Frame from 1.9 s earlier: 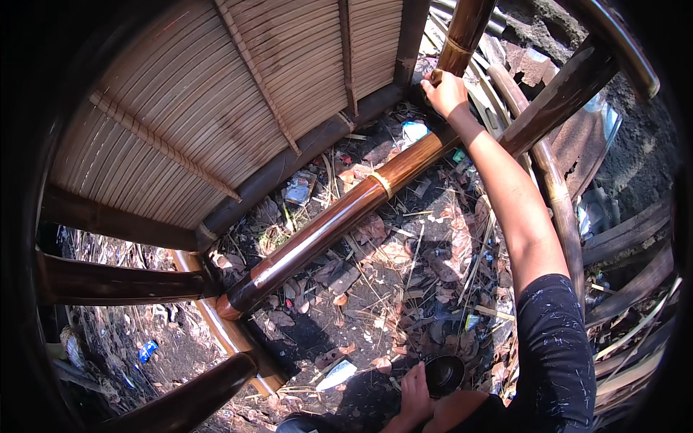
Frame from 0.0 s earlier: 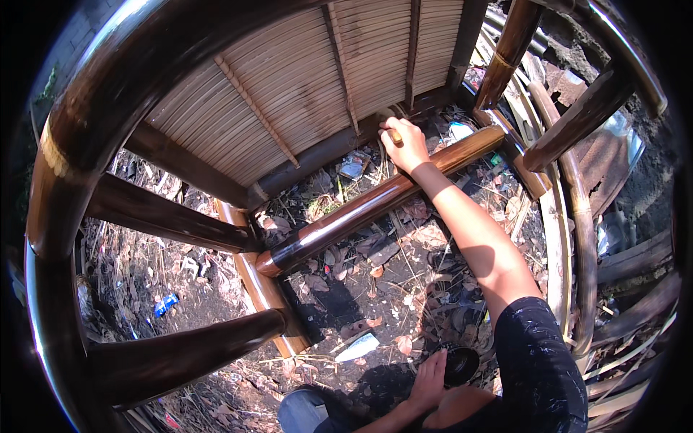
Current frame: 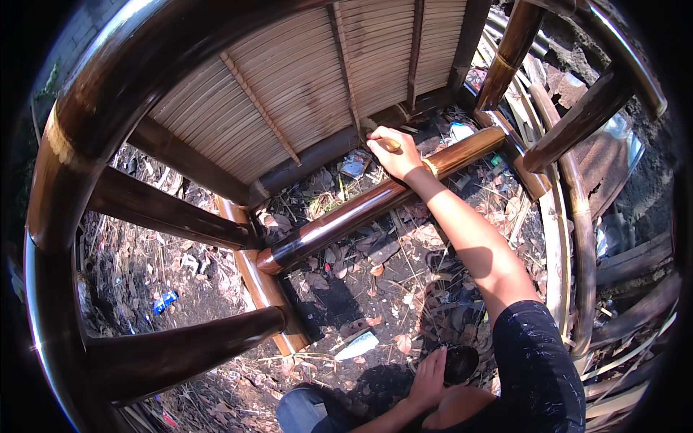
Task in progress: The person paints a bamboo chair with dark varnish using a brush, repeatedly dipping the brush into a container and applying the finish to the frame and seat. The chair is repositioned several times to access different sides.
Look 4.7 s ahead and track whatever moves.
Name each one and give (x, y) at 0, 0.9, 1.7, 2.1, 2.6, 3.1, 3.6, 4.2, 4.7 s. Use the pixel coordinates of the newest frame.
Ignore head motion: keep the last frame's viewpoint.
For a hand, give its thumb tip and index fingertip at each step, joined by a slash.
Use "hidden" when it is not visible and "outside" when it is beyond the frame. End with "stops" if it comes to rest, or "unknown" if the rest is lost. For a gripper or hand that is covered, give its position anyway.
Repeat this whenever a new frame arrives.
wooden-handled paintbrush: (379, 139) (440, 19) (400, 116) (358, 72) (340, 60) (354, 151) (267, 148) (239, 116) (355, 142)
right hand: (386, 129)/(388, 124) (421, 19)/(425, 11) (385, 122)/(391, 116) (347, 80)/(349, 67) (330, 51)/(328, 42) (352, 150)/(353, 145) (259, 150)/(260, 140) (229, 116)/(223, 106) (339, 148)/(343, 144)

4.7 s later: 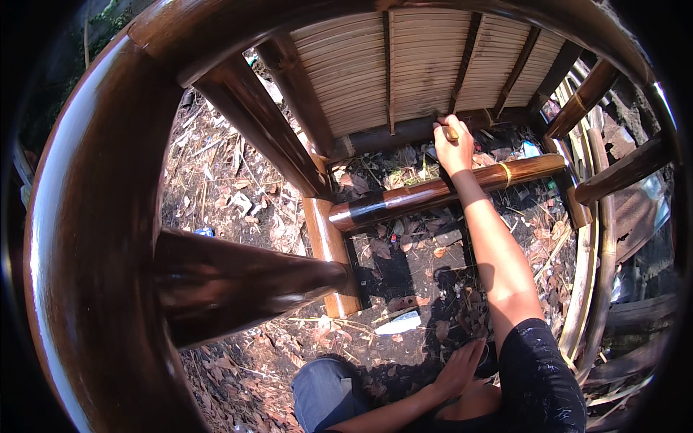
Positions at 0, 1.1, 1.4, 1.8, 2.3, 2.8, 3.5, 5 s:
wooden-handled paintbrush: (447, 130) (439, 124) (494, 164) (548, 326) (495, 339) (497, 342) (425, 178) (342, 166)
small dark varnish cup: (486, 359) (489, 357) (490, 357) (481, 341) (478, 343) (475, 337) (453, 322) (446, 327)
left hand: (483, 373)/(480, 336) (476, 369)/(478, 344) (490, 375)/(482, 332) (484, 363)/(469, 320) (480, 360)/(469, 333) (475, 360)/(465, 317) (457, 343)/(436, 311) (452, 346)/(437, 314)
right hand: (432, 131)/(436, 129) (426, 123)/(432, 121) (486, 159)/(489, 158) (549, 317)/(549, 316) (493, 344)/(495, 334) (490, 345)/(492, 336) (428, 172)/(429, 160) (345, 175)/(335, 167)

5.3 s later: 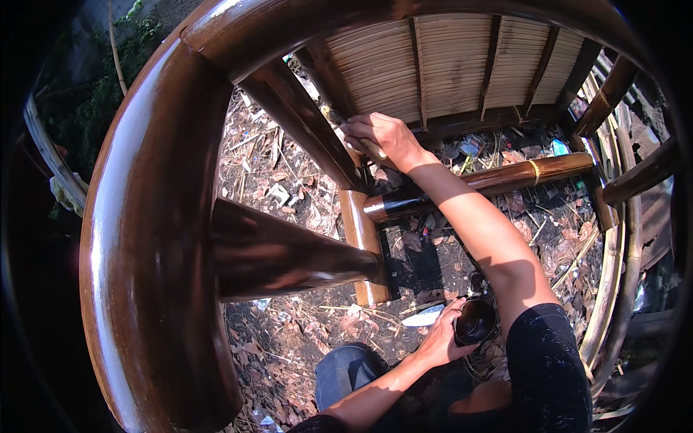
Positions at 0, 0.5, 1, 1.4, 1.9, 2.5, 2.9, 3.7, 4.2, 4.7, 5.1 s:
wooden-handled paintbrush: (355, 135) (326, 71) (352, 61) (432, 28) (458, 8) outside (551, 23) outside (586, 21) (587, 31) outside
small dark varnish cup: (474, 322) (471, 324) (474, 324) (452, 338) hidden hidden hidden (447, 332) stops
left hand: (476, 345)/(461, 312) (474, 346)/(462, 314) (475, 345)/(461, 315) (463, 355)/(453, 324) (437, 362)/(435, 329) (429, 357)/(426, 321) (430, 353)/(427, 315) (457, 322)/(447, 283) (476, 323)/(466, 286) (474, 328)/(462, 293) (467, 333)/(454, 298)
right hand: (364, 149)/(348, 140) (320, 74)/(310, 58) (338, 67)/(332, 50) (398, 13)/(412, 2) outside outside (553, 15)/(545, 10) (556, 44)/(540, 27) (605, 51)/(605, 40) (587, 44)/(582, 37) (551, 22)/(551, 10)

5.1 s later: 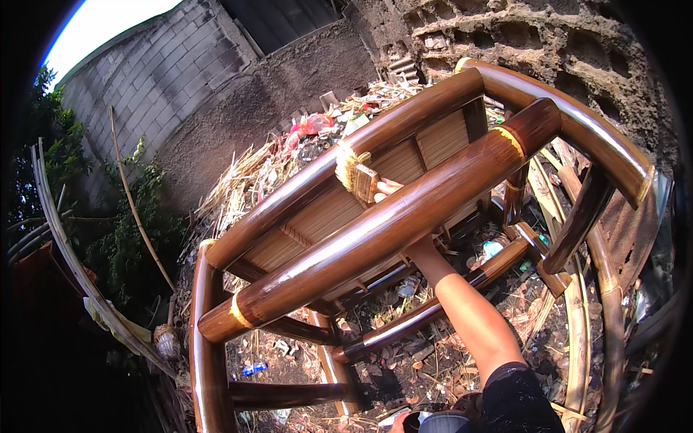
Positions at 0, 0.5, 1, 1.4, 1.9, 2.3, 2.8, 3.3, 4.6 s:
wooden-handled paintbrush: (366, 182) (253, 266) (245, 260) (238, 276) (296, 251) (337, 245) (433, 160) hidden (441, 419)
small dark varnish cup: (414, 422) (424, 422) (428, 420) (429, 419) (431, 423) (428, 421) (416, 425) (415, 424) (438, 418)
left hand: (435, 419)/(420, 396) (426, 431)/(413, 408) (427, 432)/(413, 409) (428, 431)/(414, 408) (431, 432)/(418, 408) outside/(421, 409) (434, 427)/(422, 401) outside/(416, 408) outside/(423, 404)
right hand: (399, 193)/(401, 172) (285, 269)/(271, 259) (254, 276)/(245, 265) (244, 282)/(237, 274) (303, 271)/(306, 252) (356, 263)/(356, 249) (459, 169)/(448, 160) (492, 173)/(488, 167) (434, 420)/(437, 413)

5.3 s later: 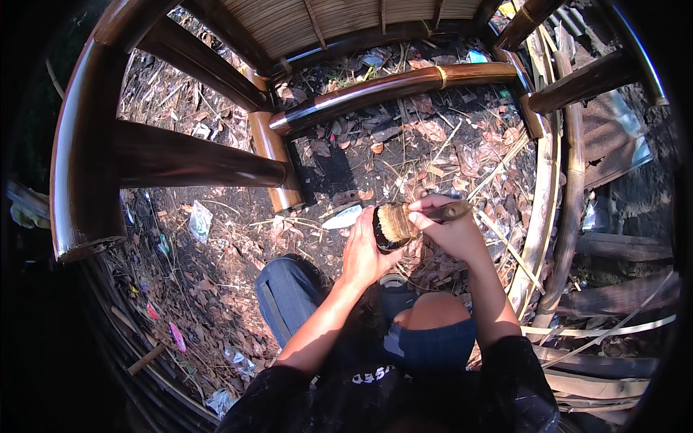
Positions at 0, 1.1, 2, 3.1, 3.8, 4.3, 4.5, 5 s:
wooden-handled paintbrush: (417, 218) hidden (496, 21) (361, 48) (392, 42) (438, 35) (479, 31) outside
small dark varnish cup: (391, 228) (363, 222) (362, 222) (376, 217) (373, 218) (371, 218) (365, 217) (367, 225)
left hand: (403, 249)/(370, 205) (381, 239)/(345, 201) (382, 238)/(347, 201) (389, 238)/(356, 199) (384, 237)/(354, 200) (386, 238)/(353, 201) (381, 237)/(346, 199) (381, 244)/(350, 204)
right hand: (415, 217)/(417, 211) outside (492, 18)/(494, 13) (354, 49)/(357, 45) (390, 44)/(389, 38) (433, 35)/(436, 31) (470, 28)/(474, 21) outside

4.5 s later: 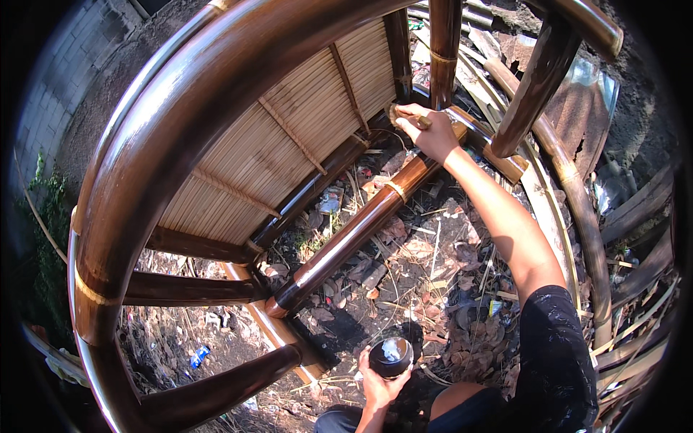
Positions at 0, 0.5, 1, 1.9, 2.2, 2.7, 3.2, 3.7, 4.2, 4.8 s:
wooden-handled paintbrush: (410, 118) (426, 29) (470, 46) (434, 368) (440, 375) (457, 338) (599, 61) (510, 68) (517, 23) (521, 94)
small dark varnish cup: (390, 358) (395, 362) (399, 355) (422, 371) (423, 374) (406, 372) (403, 356) stops
left hand: (411, 369)/(367, 350) (415, 371)/(372, 351) (420, 368)/(377, 346) (438, 384)/(394, 362) (438, 387)/(396, 364) (428, 381)/(386, 360) (422, 367)/(378, 349) stops
right hand: (400, 121)/(400, 109) (428, 22)/(422, 14) (467, 52)/(466, 43) (429, 375)/(431, 360) (437, 382)/(436, 367) (465, 331)/(459, 325) (583, 53)/(580, 36) (508, 65)/(516, 65) (513, 26)/(523, 20) (528, 95)/(510, 78)

